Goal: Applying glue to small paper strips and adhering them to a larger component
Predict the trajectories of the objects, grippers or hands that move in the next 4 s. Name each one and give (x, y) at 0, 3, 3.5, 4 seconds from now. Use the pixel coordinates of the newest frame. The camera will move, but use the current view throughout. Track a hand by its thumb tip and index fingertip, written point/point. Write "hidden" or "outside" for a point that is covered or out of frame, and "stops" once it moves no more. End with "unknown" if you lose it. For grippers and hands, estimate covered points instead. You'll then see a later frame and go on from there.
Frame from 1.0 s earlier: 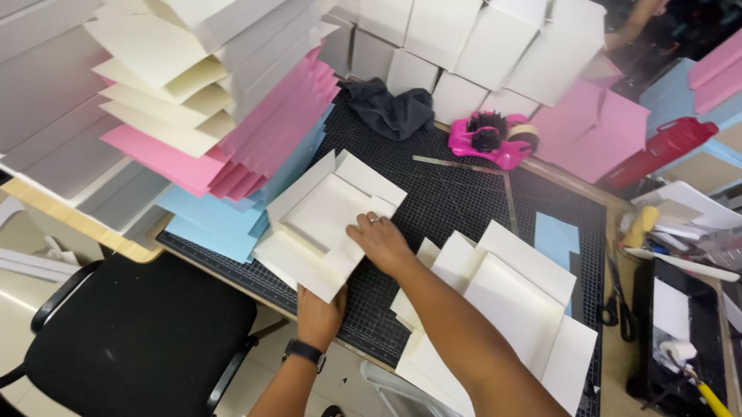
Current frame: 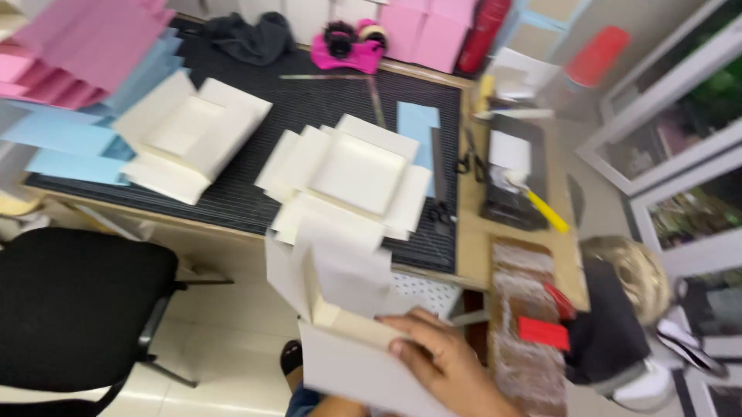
white cardboard box with paper flaps: (348, 324) hidden hidden outside
glue roller with yellow handle: (530, 196) (552, 187) (545, 192) (532, 186)
right hand: (394, 344)/(379, 321) (559, 187)/(547, 178) (550, 188)/(541, 179) (541, 186)/(530, 175)

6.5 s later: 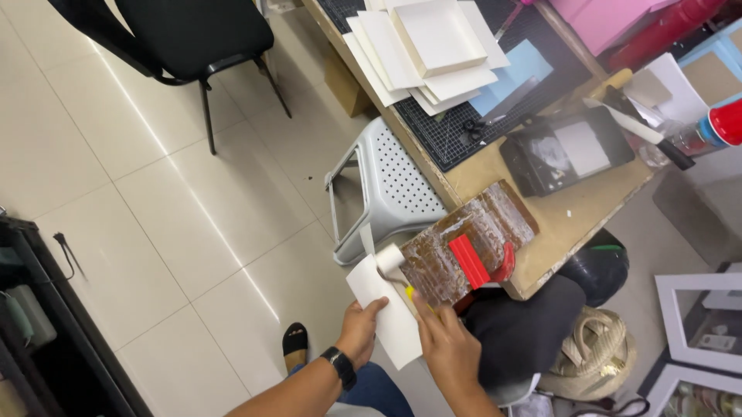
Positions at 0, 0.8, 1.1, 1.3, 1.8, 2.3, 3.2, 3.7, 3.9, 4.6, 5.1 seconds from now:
glue roller with yellow handle: (408, 288) (402, 282) (433, 328) (408, 287) (442, 338) (472, 364) (411, 297) (430, 323) (407, 282) (412, 288) (573, 169)
right hand: (426, 318)/(418, 296) (419, 316)/(413, 292) (444, 353)/(441, 331) (423, 323)/(420, 300) (457, 373)/(454, 348) (480, 393)/(480, 369) (424, 324)/(419, 312) (445, 351)/(440, 328) (420, 312)/(415, 288) (428, 317)/(423, 291) (567, 183)/(574, 168)

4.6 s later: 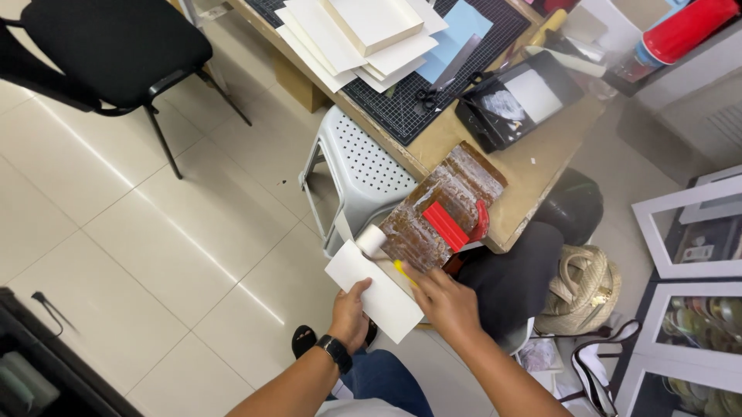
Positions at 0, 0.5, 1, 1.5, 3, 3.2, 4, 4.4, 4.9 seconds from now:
white cardboard box with paper flaps: (376, 288) (375, 285) (387, 275) (389, 242) (401, 250) stops
glue roller with yellow handle: (397, 264) (525, 119) (505, 126) stops
red ribbed rectangular squeegee: (445, 227) (445, 227) (439, 216) (459, 212) (404, 308) (423, 291) (412, 269) (403, 275) (441, 300)
left hand: (368, 280)/(367, 273) (379, 281)/(374, 276) (403, 289)/(398, 273) (394, 272)/(420, 257) (363, 271)/(401, 262) (371, 266)/(405, 248) (372, 263)/(407, 239) stops
right hand: (417, 289)/(407, 265) (524, 132)/(529, 117) (433, 220)/(446, 201) (457, 218)/(470, 212) (410, 289)/(420, 305) (411, 295)/(436, 290) (407, 290)/(433, 268) (401, 301)/(423, 279) (435, 315)/(437, 297)

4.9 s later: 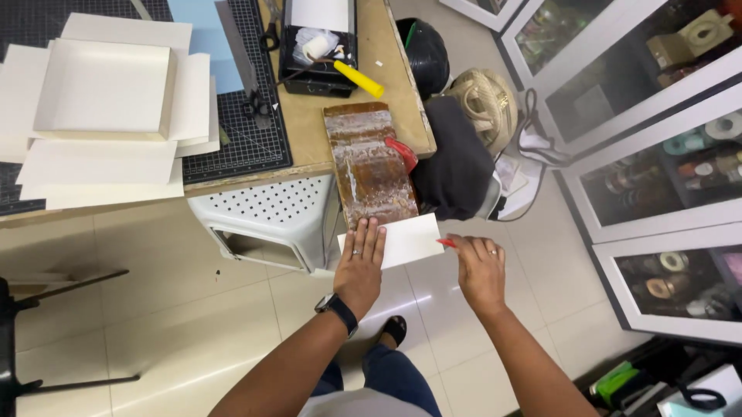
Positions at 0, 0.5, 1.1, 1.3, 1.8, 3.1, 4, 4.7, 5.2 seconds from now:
red ribbed rectangular squeegee: (449, 243) (429, 244) (435, 248) (392, 257) (431, 251) (361, 258) (355, 271) (423, 247) (363, 261)
left hand: (380, 276)/(382, 234) (380, 276)/(383, 234) (383, 276)/(383, 234) (384, 277)/(377, 229) (367, 282)/(327, 231) (367, 280)/(327, 235) (367, 281)/(328, 233) (368, 281)/(330, 232) (367, 280)/(336, 231)
right hand: (456, 257)/(445, 245) (438, 252)/(427, 246) (439, 261)/(442, 237) (406, 271)/(407, 241) (427, 268)/(432, 242) (374, 263)/(358, 257) (366, 270)/(354, 267) (420, 263)/(424, 248) (383, 272)/(379, 248)

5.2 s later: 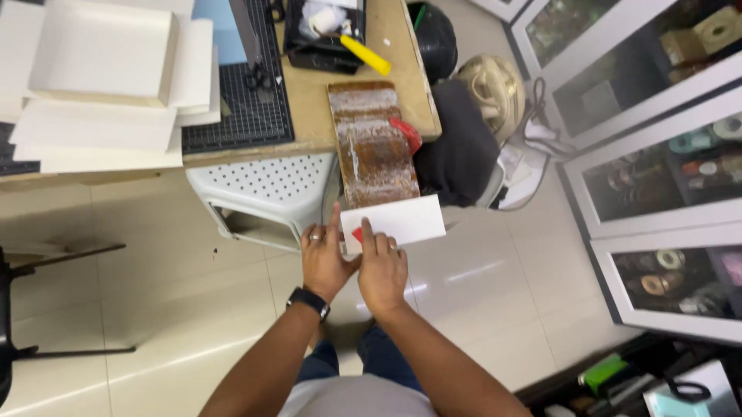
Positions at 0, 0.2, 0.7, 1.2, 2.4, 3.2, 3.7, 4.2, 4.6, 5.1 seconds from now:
red ribbed rectangular squeegee: (361, 235) (436, 222) (383, 233) (359, 238) (397, 235) (364, 234) (426, 223) (419, 221) (420, 226) (408, 220)
left hand: (365, 254)/(334, 204) (365, 255)/(336, 206) (363, 256)/(337, 207) (363, 254)/(339, 204) (366, 254)/(340, 205) (365, 254)/(339, 204) (357, 257)/(332, 207) (387, 258)/(383, 230) (389, 249)/(388, 235) (375, 250)/(370, 236)
right hand: (380, 247)/(378, 222) (436, 240)/(437, 213) (395, 247)/(392, 222) (377, 254)/(375, 222) (393, 256)/(393, 224) (390, 250)/(383, 223) (431, 238)/(425, 212) (427, 228)/(417, 217) (428, 230)/(415, 220) (415, 225)/(398, 212)

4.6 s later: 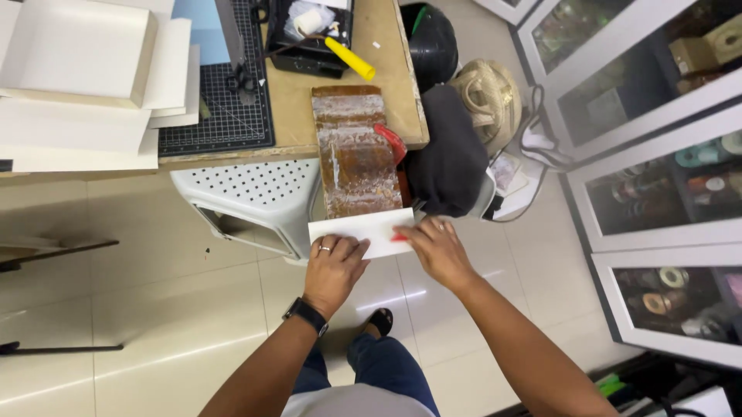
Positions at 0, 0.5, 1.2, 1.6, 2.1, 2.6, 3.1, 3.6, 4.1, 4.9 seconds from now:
red ribbed rectangular squeegee: (401, 236) (390, 230) (354, 229) (336, 237) (332, 255) (328, 237) (371, 231) (328, 240) (344, 246) (330, 254)
left hand: (369, 259)/(368, 243) (354, 259)/(349, 244) (350, 266)/(297, 222) (353, 265)/(304, 220) (349, 263)/(305, 221) (350, 265)/(306, 220) (351, 266)/(305, 220) (350, 265)/(303, 219) (347, 262)/(309, 217) (345, 261)/(310, 214)
right hand: (409, 241)/(396, 230) (396, 234)/(380, 220) (358, 237)/(343, 217) (345, 244)/(329, 229) (342, 259)/(326, 245) (339, 245)/(325, 233) (377, 240)/(365, 227) (341, 242)/(330, 229) (361, 255)/(353, 232) (339, 257)/(327, 249)

